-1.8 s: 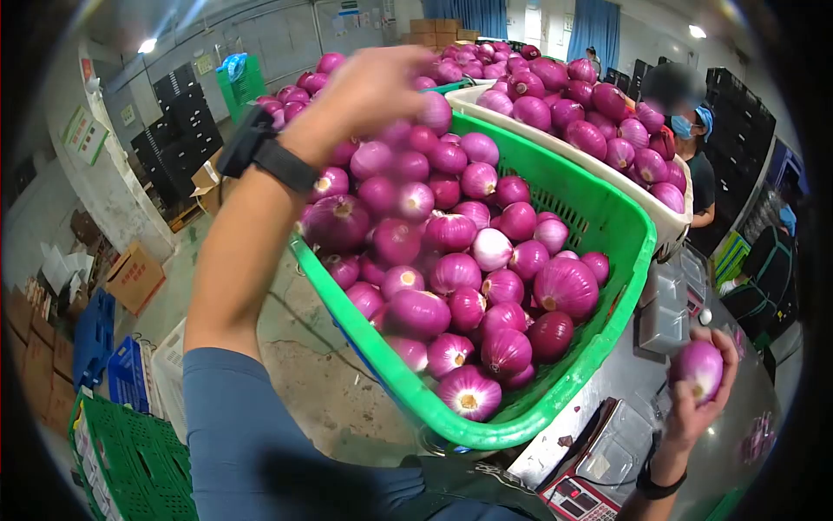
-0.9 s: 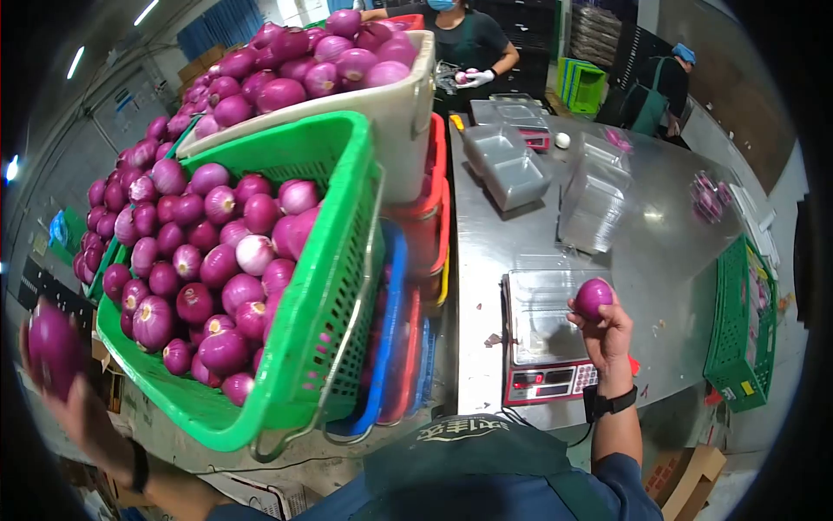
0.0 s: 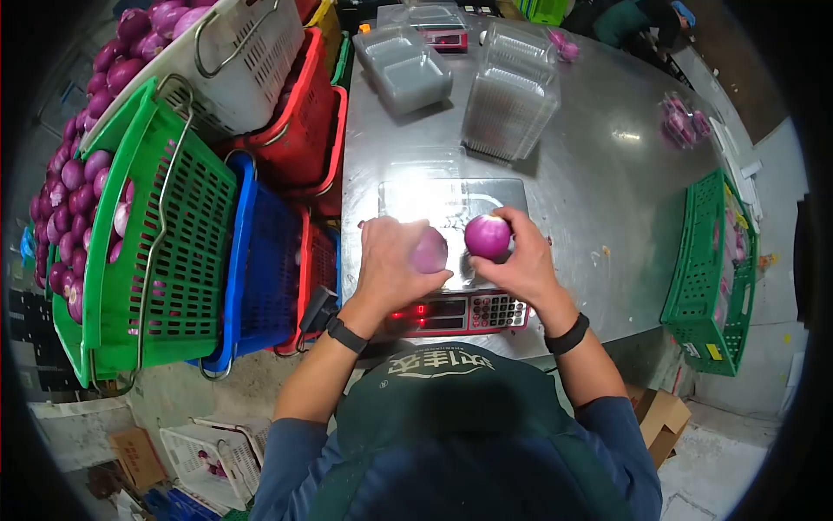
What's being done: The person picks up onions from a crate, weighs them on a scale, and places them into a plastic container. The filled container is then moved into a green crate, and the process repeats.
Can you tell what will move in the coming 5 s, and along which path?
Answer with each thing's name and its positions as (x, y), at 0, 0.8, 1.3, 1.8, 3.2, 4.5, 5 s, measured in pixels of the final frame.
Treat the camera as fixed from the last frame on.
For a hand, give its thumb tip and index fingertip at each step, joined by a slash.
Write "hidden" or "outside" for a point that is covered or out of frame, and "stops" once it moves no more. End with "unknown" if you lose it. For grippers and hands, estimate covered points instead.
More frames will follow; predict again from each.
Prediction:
purple onion: (488, 236) (452, 253) (452, 253) (452, 253) hidden hidden hidden
purple onion: (426, 249) (408, 265) (408, 265) (408, 265) hidden hidden hidden
clear plastic clamshell container: (449, 234) (449, 234) (422, 235) (436, 255) (651, 112) stops
left hand: (439, 273)/(425, 227) (344, 264)/(334, 254) (365, 295)/(369, 284) (390, 289)/(385, 284) (219, 284)/(197, 261) (80, 255)/(78, 233) (96, 252)/(93, 216)
right hand: (477, 259)/(497, 216) (483, 223)/(499, 207) (471, 203)/(467, 168) (484, 291)/(488, 264) (589, 114)/(597, 106) (394, 319)/(405, 285) (350, 245)/(355, 227)

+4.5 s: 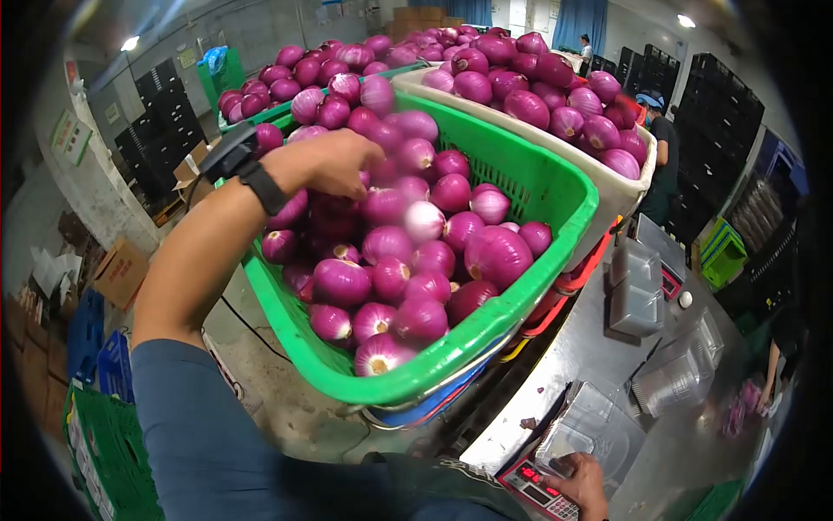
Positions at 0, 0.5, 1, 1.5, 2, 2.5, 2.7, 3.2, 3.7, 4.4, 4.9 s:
dark purple onion: hidden (409, 195) (662, 202) (670, 419) (644, 451) (628, 454) (628, 453) (574, 443) (585, 449) stops
light purple onion: hidden hidden hidden hidden (430, 101) (287, 179) (291, 472) (572, 456) (574, 450) stops
clear plastic clamshell container: (588, 434) (579, 434) (579, 434) (579, 434) (579, 434) (579, 434) (579, 434) (579, 434) (579, 434) (582, 451) (604, 454)
left hand: (360, 191)/(375, 168) (380, 212)/(402, 175) (617, 269)/(576, 235) (438, 131)/(410, 109) (427, 124)/(443, 79) (311, 313)/(268, 75) (259, 460)/(283, 343) (569, 471)/(583, 444) (542, 432)/(538, 419) (540, 455)/(537, 453) (574, 433)/(569, 427)
right hand: (544, 481)/(565, 464) (617, 446)/(628, 439) (550, 276)/(668, 165) (681, 424)/(679, 399) (655, 454)/(654, 442) (631, 463)/(645, 441) (630, 468)/(648, 440) (586, 468)/(609, 439) (629, 442)/(634, 436) (590, 492)/(620, 455) (618, 498)/(623, 489)

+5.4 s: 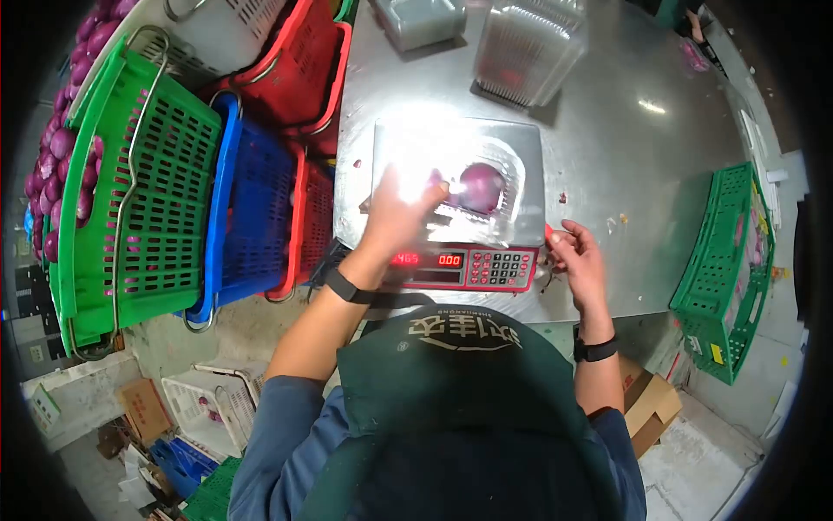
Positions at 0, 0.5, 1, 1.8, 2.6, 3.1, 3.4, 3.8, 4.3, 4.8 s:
dark purple onion: (480, 188) (613, 215) hidden hidden hidden hidden hidden hidden hidden hidden
light purple onion: (510, 193) (606, 186) hidden hidden hidden hidden hidden hidden hidden hidden
clear plastic clamshell container: (465, 186) (607, 208) (725, 86) hidden hidden hidden hidden hidden hidden hidden
large purple onion: hidden hidden hidden hidden (22, 260) (51, 136) (330, 114) (401, 180) (405, 189) (419, 178)
purple onion: hidden hidden hidden hidden (38, 204) (61, 165) (75, 146) (84, 133) (154, 166) (318, 238)
clear plastic clamshell container: hidden hidden hidden (499, 51) (435, 171) stops
left hand: (442, 191)/(414, 159) (533, 223)/(522, 204) (361, 195)/(351, 176) (49, 289)/(44, 289) (26, 273)/(20, 233) unknown
right hand: (555, 237)/(561, 223) (638, 216)/(615, 212) (613, 47)/(617, 40) (498, 111)/(514, 97) (256, 170)/(245, 124) (37, 148)/(74, 90) (351, 97)/(371, 72) (391, 202)/(417, 156) (430, 189)/(458, 159) (411, 203)/(430, 147)

